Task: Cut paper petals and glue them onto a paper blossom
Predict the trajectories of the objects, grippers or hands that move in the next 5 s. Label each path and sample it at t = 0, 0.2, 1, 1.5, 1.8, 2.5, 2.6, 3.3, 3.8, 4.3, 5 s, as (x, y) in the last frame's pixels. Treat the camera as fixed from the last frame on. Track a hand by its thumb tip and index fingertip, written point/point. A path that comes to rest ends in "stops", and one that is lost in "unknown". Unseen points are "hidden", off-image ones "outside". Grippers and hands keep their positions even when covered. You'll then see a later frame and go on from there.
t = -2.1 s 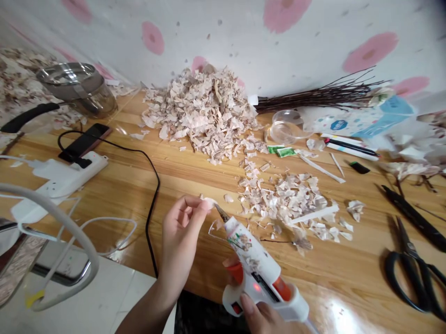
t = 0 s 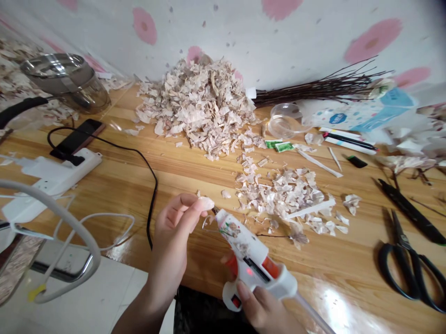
white hot glue gun: hidden (224, 208) (177, 160) stops
cut paper petal: (206, 203) (176, 201) (218, 212) (244, 219) (272, 227) (291, 237) (301, 241) (315, 250) stops
paper blossom on a twig: (296, 234) (296, 234) (296, 234) (311, 239) (323, 257) (339, 260) (339, 263) (337, 265) (331, 264) (330, 264) (326, 265)
left hand: (201, 200)/(200, 210) (175, 200)/(166, 219) unknown

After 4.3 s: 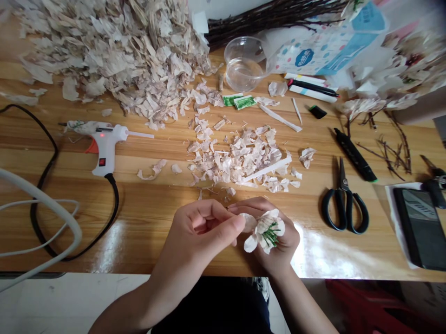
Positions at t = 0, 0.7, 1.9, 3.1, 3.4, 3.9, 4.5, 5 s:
cut paper petal: (247, 223) (246, 223) (236, 215) hidden hidden hidden hidden hidden
paper blossom on a twig: (267, 231) (264, 233) (251, 228) (232, 225) (232, 227) (231, 229) stops
left hand: (244, 215)/(236, 241) (243, 215)/(236, 244) (228, 213)/(228, 227) (219, 206)/(219, 214) (217, 206)/(218, 216) (217, 209)/(220, 217) (221, 212)/(222, 218) (222, 210)/(224, 215)
right hand: (238, 220)/(231, 217) (236, 222)/(229, 218) (241, 218)/(229, 223) (235, 214)/(223, 212) (235, 214)/(222, 212) (234, 215)/(221, 211) (235, 216)/(220, 211) (234, 217)/(219, 215)

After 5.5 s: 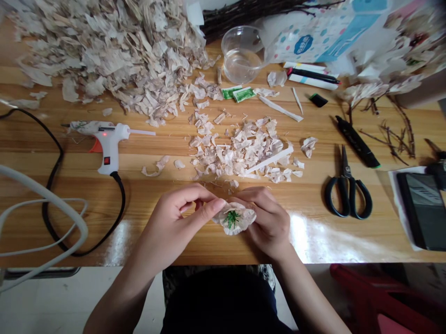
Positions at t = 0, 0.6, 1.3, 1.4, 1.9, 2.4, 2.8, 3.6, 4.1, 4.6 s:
paper blossom on a twig: (235, 218) (242, 197) (235, 192) (236, 192) (235, 199) (237, 217) (233, 224) (228, 228) (228, 205) (253, 198)
left hand: (222, 201)/(220, 213) (207, 182)/(212, 184) (222, 195)/(229, 196) (223, 196)/(229, 197) (221, 203)/(228, 205) (213, 220)/(216, 211) (213, 215)/(214, 224) (221, 207)/(221, 219) (211, 187)/(220, 189) (235, 201)/(238, 207)
right hand: (238, 207)/(225, 205) (233, 206)/(228, 218) (236, 216)/(230, 227) (235, 217)/(230, 228) (229, 222)/(227, 232) (238, 217)/(235, 235) (238, 214)/(223, 223) (237, 216)/(219, 209) (237, 202)/(226, 205) (243, 197)/(245, 202)

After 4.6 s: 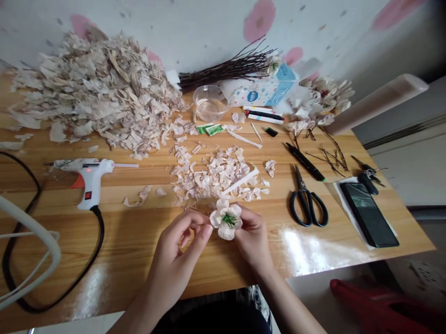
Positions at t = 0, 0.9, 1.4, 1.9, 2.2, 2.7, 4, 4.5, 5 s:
paper blossom on a twig: (226, 219) (218, 204) (214, 207) (223, 225) (235, 222) (238, 231) (230, 209) (224, 216) (224, 216)
left hand: (208, 224)/(211, 229) (203, 214)/(207, 207) (204, 212)/(205, 210) (204, 230)/(207, 232) (196, 230)/(193, 236) (214, 221)/(219, 221) unknown
right hand: (218, 219)/(219, 224) (213, 233)/(216, 231) (212, 236)/(215, 237) (219, 223)/(217, 229) (229, 218)/(225, 222) (237, 225)/(228, 233) (252, 210)/(234, 206) unknown

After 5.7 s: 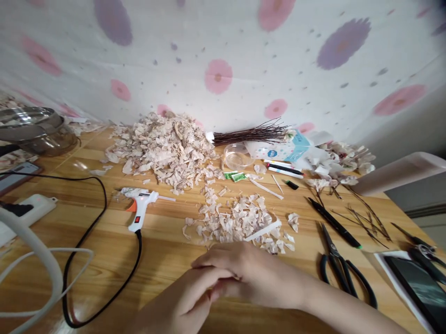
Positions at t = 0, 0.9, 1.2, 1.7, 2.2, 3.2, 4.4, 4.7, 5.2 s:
crumpled paper scrap: hidden hidden hidden hidden hidden (182, 175) (242, 247) (246, 242) (242, 245)
left hand: (220, 304)/(239, 275) (180, 268)/(195, 261) (180, 265)/(192, 260) (181, 266)/(194, 264) (181, 270)/(198, 271) (182, 263)/(193, 266) (235, 235)/(240, 243) (244, 250)/(240, 235) (245, 251)/(242, 243)
right hand: (210, 299)/(191, 280) (256, 257)/(246, 265) (251, 259)/(242, 266) (184, 185)/(177, 181) (200, 171)/(193, 171) (184, 183)/(183, 183) (246, 242)/(247, 256) (256, 249)/(252, 245) (248, 254)/(243, 251)

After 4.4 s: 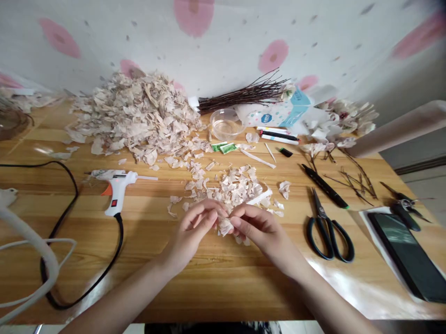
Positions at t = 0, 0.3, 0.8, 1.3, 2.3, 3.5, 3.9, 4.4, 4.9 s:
crumpled paper scrap: (224, 224) (230, 217) (226, 220) (223, 220) (224, 213) hidden hidden hidden hidden
left hand: (217, 211)/(223, 220) (227, 227)/(224, 211) (229, 227)/(226, 218) (219, 225)/(218, 227) (219, 215)/(214, 210) (202, 216)/(213, 215) (203, 216)/(215, 216) (204, 215)/(215, 215) (208, 221)/(219, 228)
right hand: (229, 219)/(230, 232) (241, 223)/(235, 221) (233, 229)/(226, 227) (236, 222)/(235, 221) (241, 211)/(245, 220) (169, 159)/(158, 161) (159, 158)/(149, 160) (157, 162)/(153, 157) (155, 161)/(151, 160)

